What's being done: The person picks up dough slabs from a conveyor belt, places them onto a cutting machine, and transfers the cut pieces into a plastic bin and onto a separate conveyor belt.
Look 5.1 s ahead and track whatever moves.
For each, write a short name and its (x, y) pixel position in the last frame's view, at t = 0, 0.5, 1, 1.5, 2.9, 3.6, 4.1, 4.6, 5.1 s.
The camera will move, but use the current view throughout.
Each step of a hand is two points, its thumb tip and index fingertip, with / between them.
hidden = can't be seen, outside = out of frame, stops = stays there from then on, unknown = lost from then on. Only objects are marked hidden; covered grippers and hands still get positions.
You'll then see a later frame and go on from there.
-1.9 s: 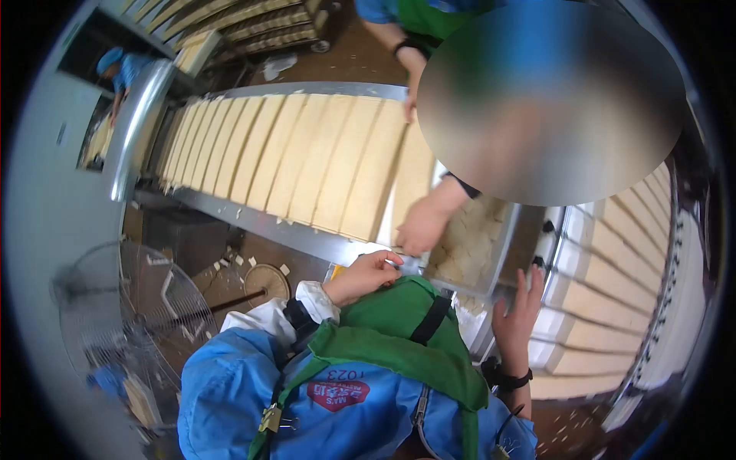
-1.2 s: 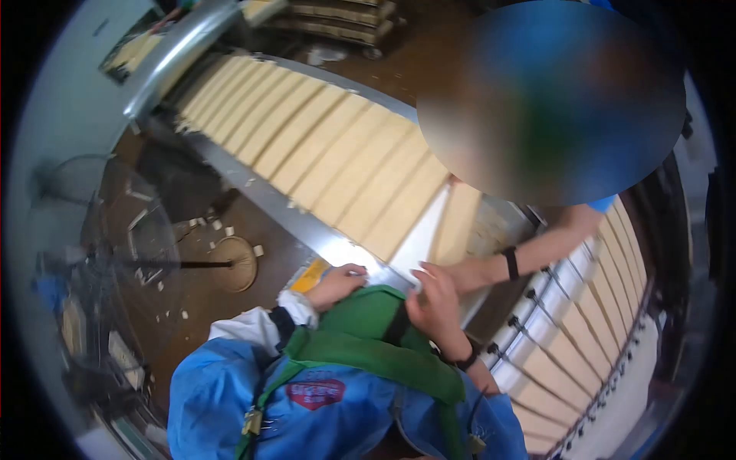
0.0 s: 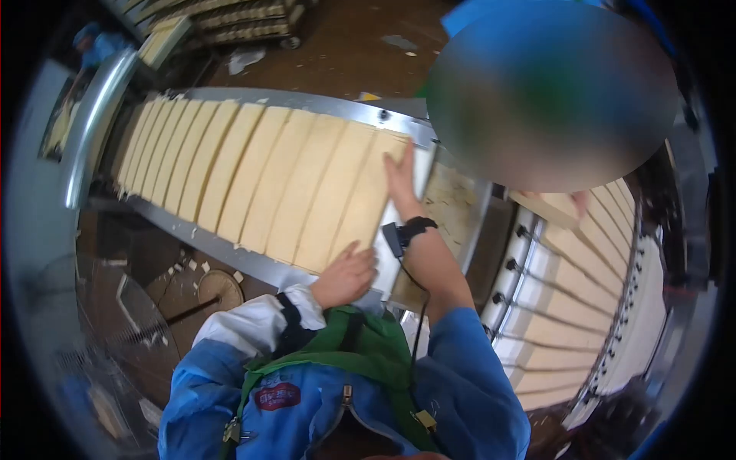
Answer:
long pale dough slab: (368, 201) (344, 188) (323, 188) (315, 194) (314, 198) (305, 210) (366, 226) (482, 296) (533, 298)
left hand: (370, 280)/(375, 271) (338, 273)/(338, 266) (310, 265)/(313, 254) (281, 272)/(279, 255) (292, 266)/(283, 231) (292, 264)/(282, 235) (323, 260)/(315, 223) (423, 287)/(438, 252) (514, 307)/(537, 264)
right hand: (384, 155)/(408, 137) (357, 150)/(382, 130) (336, 148)/(362, 132) (327, 183)/(359, 164) (317, 146)/(332, 122) (324, 144)/(341, 127) (404, 245)/(418, 192) (508, 315)/(526, 292) (547, 288)/(559, 290)

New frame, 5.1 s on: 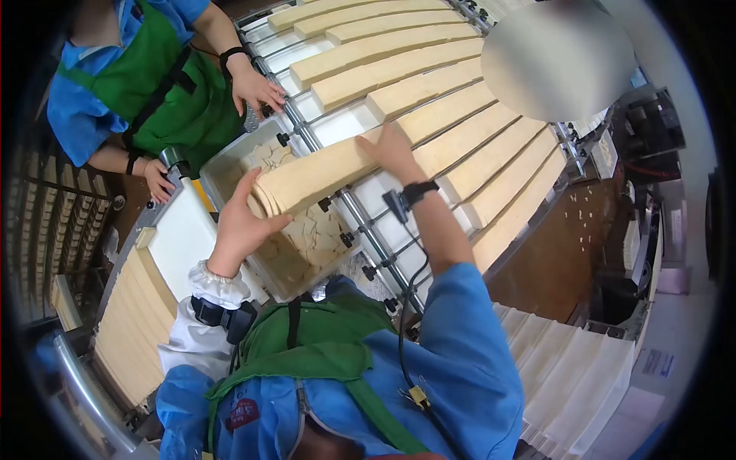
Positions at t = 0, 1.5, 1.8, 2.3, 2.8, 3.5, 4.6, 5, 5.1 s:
long pale dough slab: (322, 175) (378, 93) (381, 104) stops
left hand: (283, 216)/(256, 167) (322, 130)/(318, 118) (303, 135)/(293, 119) (203, 264)/(180, 257) (185, 350)/(183, 348) (194, 347)/(190, 342) (215, 304)/(213, 296) (218, 306)/(216, 298) (218, 309)/(217, 301)
right hand: (362, 138)/(386, 121) (366, 116)/(381, 94) (319, 185)/(333, 158) (321, 176)/(332, 157) (266, 340)/(255, 329) (282, 361)/(251, 343) (328, 370)/(278, 345) (328, 367)/(276, 339) (325, 366)/(274, 338)

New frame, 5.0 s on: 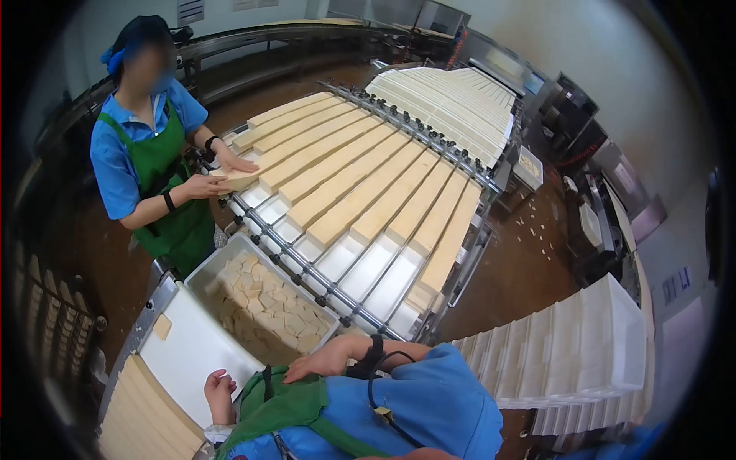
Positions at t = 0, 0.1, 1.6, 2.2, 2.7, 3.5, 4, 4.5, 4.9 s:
long pale dough slab: (159, 408) (159, 408) (159, 408) (159, 408) (159, 408) (156, 406) (156, 404) (178, 373) (219, 341)
left hand: (226, 377)/(224, 371) (227, 380)/(225, 374) (232, 388)/(229, 383) (229, 392)/(227, 388) (228, 399)/(224, 394) (209, 437)/(193, 432) (206, 430)/(190, 426) (210, 413)/(181, 401) (219, 388)/(200, 373)
right hand: (333, 394)/(283, 382) (331, 395)/(281, 383) (319, 395)/(281, 384) (313, 396)/(275, 382) (310, 391)/(264, 386) (138, 375)/(127, 360) (136, 370)/(131, 354) (179, 337)/(187, 312) (237, 318)/(225, 309)

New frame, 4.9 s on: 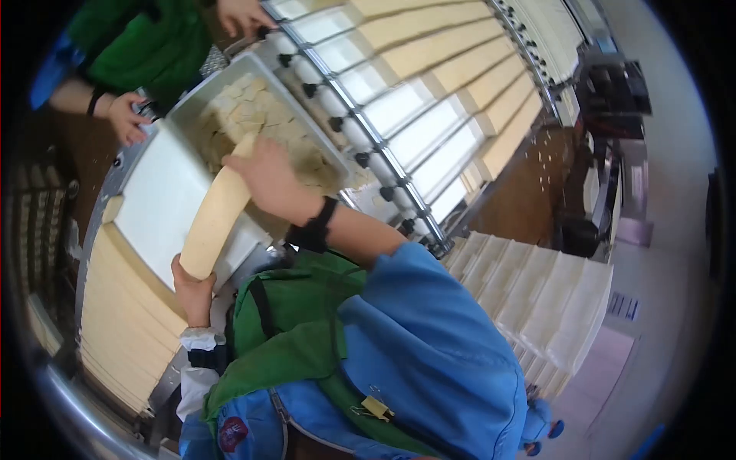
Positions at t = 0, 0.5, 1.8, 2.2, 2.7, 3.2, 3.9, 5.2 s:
long pale dough slab: (219, 213) (441, 146) (441, 118) stops
long pale dough slab: (126, 332) (126, 332) (126, 332) (143, 292) (146, 290) (183, 248) (363, 137) (425, 87)
left hand: (211, 272)/(186, 252) (412, 198)/(391, 160) (201, 290)/(173, 291) (190, 325)/(173, 330) (184, 330)/(165, 327) (193, 312)/(165, 297) (347, 182)/(320, 143) (295, 164)/(268, 131)
right hand: (247, 174)/(231, 160) (450, 133)/(437, 108) (280, 229)/(255, 210) (121, 284)/(104, 266) (105, 265)/(97, 241) (179, 227)/(172, 172) (422, 115)/(409, 81) (380, 81)/(410, 48)

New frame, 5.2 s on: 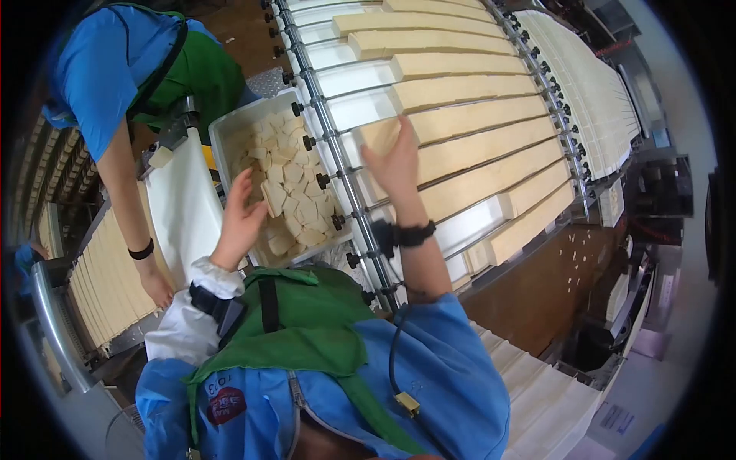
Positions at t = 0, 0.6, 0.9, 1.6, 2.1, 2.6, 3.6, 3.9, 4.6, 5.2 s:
long pale dough slab: (437, 161) (463, 153) (463, 153) hidden hidden hidden hidden hidden hidden hidden
long pale dough slab: (128, 264) (128, 264) (128, 264) (149, 255) (159, 244) (198, 231) (471, 230) (475, 227) (483, 217) (483, 217)
long pale dough slab: (126, 274) (126, 274) (126, 274) (126, 274) (126, 274) (126, 274) (126, 274) (126, 274) (126, 274) (181, 246)
small dough offcut: (274, 198) (252, 198) hidden hidden hidden hidden hidden hidden hidden hidden
left hand: (264, 205)/(250, 171) (199, 258)/(184, 238) (176, 291)/(158, 287) (159, 303)/(150, 291) (164, 291)/(142, 278) (185, 269)/(169, 248) (433, 253)/(434, 227) (410, 259)/(417, 235) (188, 273)/(173, 259) (159, 303)/(147, 293)
right hand: (363, 147)/(403, 116) (382, 133)/(426, 110) (210, 166)/(200, 135) (124, 224)/(121, 204) (145, 198)/(156, 167) (224, 205)/(211, 190) (476, 252)/(497, 225) (434, 257)/(461, 230) (286, 233)/(276, 209) (116, 230)/(110, 213)

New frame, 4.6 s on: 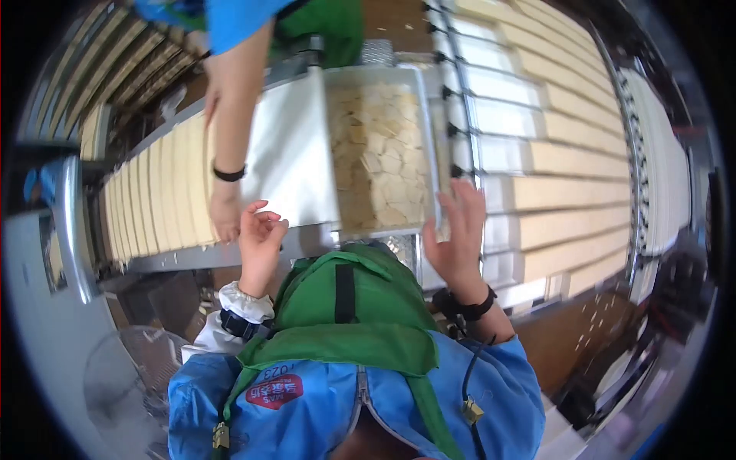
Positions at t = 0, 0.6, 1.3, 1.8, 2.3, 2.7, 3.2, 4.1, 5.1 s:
long pale dough slab: (195, 184) (221, 187) (234, 184) (275, 183) (483, 287) (508, 322) (524, 319) (544, 319) (559, 305)
small dough offcut: hidden hidden hidden hidden hidden hidden hidden (484, 317) (421, 199)
left hand: (282, 223)/(267, 202) (217, 241)/(201, 226) (224, 233)/(212, 212) (239, 223)/(230, 194) (418, 316)/(439, 272) (470, 358)/(478, 325) (485, 347)/(491, 314) (499, 333)/(507, 302) (358, 223)/(350, 191)
right hand: (435, 220)/(441, 195) (186, 149)/(184, 128) (210, 133)/(222, 107) (303, 170)/(295, 142) (528, 293)/(545, 267) (532, 319)/(544, 286) (557, 276)/(564, 285) (567, 280)/(577, 289) (478, 284)/(490, 265)

